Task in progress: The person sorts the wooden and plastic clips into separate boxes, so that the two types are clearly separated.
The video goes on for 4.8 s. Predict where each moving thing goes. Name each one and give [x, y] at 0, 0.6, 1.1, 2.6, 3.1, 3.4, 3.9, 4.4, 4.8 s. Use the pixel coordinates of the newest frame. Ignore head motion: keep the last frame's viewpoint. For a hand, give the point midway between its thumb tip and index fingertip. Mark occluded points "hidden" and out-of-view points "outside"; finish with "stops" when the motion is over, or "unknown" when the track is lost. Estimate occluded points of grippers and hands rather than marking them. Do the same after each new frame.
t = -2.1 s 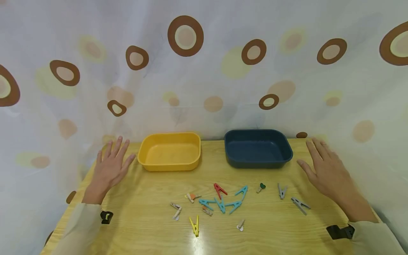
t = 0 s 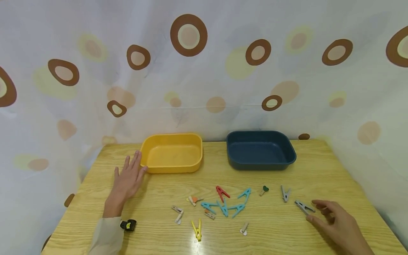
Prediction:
gray plastic clothespin: [304, 207] [303, 207] [298, 203] [253, 178] [241, 176] [236, 174] [221, 170] [209, 165] [199, 160]
right hand: [309, 205] [309, 206] [304, 200] [261, 177] [249, 175] [244, 173] [231, 169] [218, 164] [209, 159]

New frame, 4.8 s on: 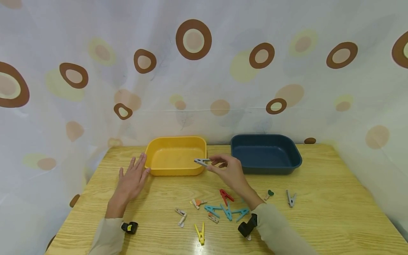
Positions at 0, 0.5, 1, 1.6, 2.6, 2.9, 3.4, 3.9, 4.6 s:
gray plastic clothespin: [203, 162] [189, 157] [186, 156] [178, 156] [165, 155] [162, 158] [163, 163] stops
right hand: [212, 161] [199, 157] [196, 155] [188, 154] [174, 155] [171, 156] [171, 158] [173, 155] [183, 154]

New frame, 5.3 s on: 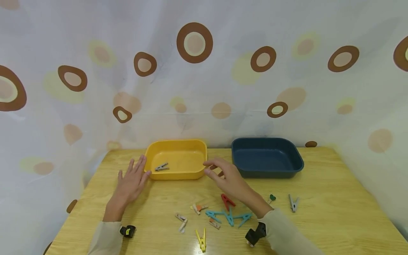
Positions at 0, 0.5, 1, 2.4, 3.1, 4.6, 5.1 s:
gray plastic clothespin: [293, 203] [293, 203] [293, 203] [293, 203] [289, 205] [261, 190] [245, 182]
right hand: [208, 167] [231, 175] [259, 178] [297, 195] [292, 198] [269, 189] [254, 181]

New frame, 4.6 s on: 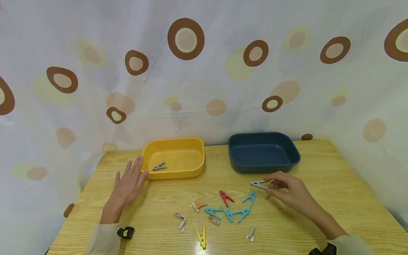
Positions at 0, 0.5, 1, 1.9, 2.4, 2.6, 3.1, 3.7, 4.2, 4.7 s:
gray plastic clothespin: [259, 185] [243, 177] [226, 168] [200, 160] [190, 160] [189, 161] [187, 159] [186, 160] [186, 160] [188, 166]
right hand: [267, 184] [251, 176] [236, 169] [210, 159] [201, 159] [198, 159] stops

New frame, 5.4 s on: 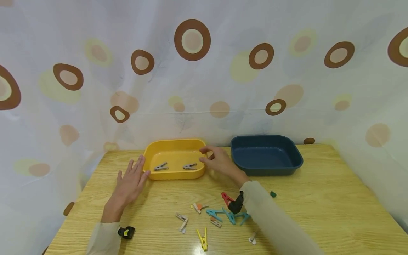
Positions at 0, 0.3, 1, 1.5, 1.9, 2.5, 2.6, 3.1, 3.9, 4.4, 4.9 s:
light blue plastic clothespin: [252, 201] [252, 201] [252, 201] [252, 201] [252, 201] [252, 201] [252, 201] [253, 200] [250, 198] [247, 194] [239, 186]
right hand: [204, 154] [208, 157] [228, 166] [242, 175] [251, 184] [254, 194] [254, 195] [256, 196] [254, 194] [251, 191] [244, 184]

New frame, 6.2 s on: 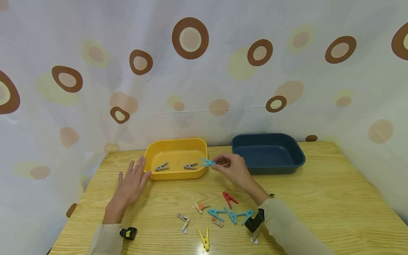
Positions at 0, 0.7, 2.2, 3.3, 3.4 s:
light blue plastic clothespin: [208, 163] [201, 155] [192, 153] [193, 160] [193, 160]
right hand: [216, 163] [209, 155] [199, 152] [200, 152] [203, 151]

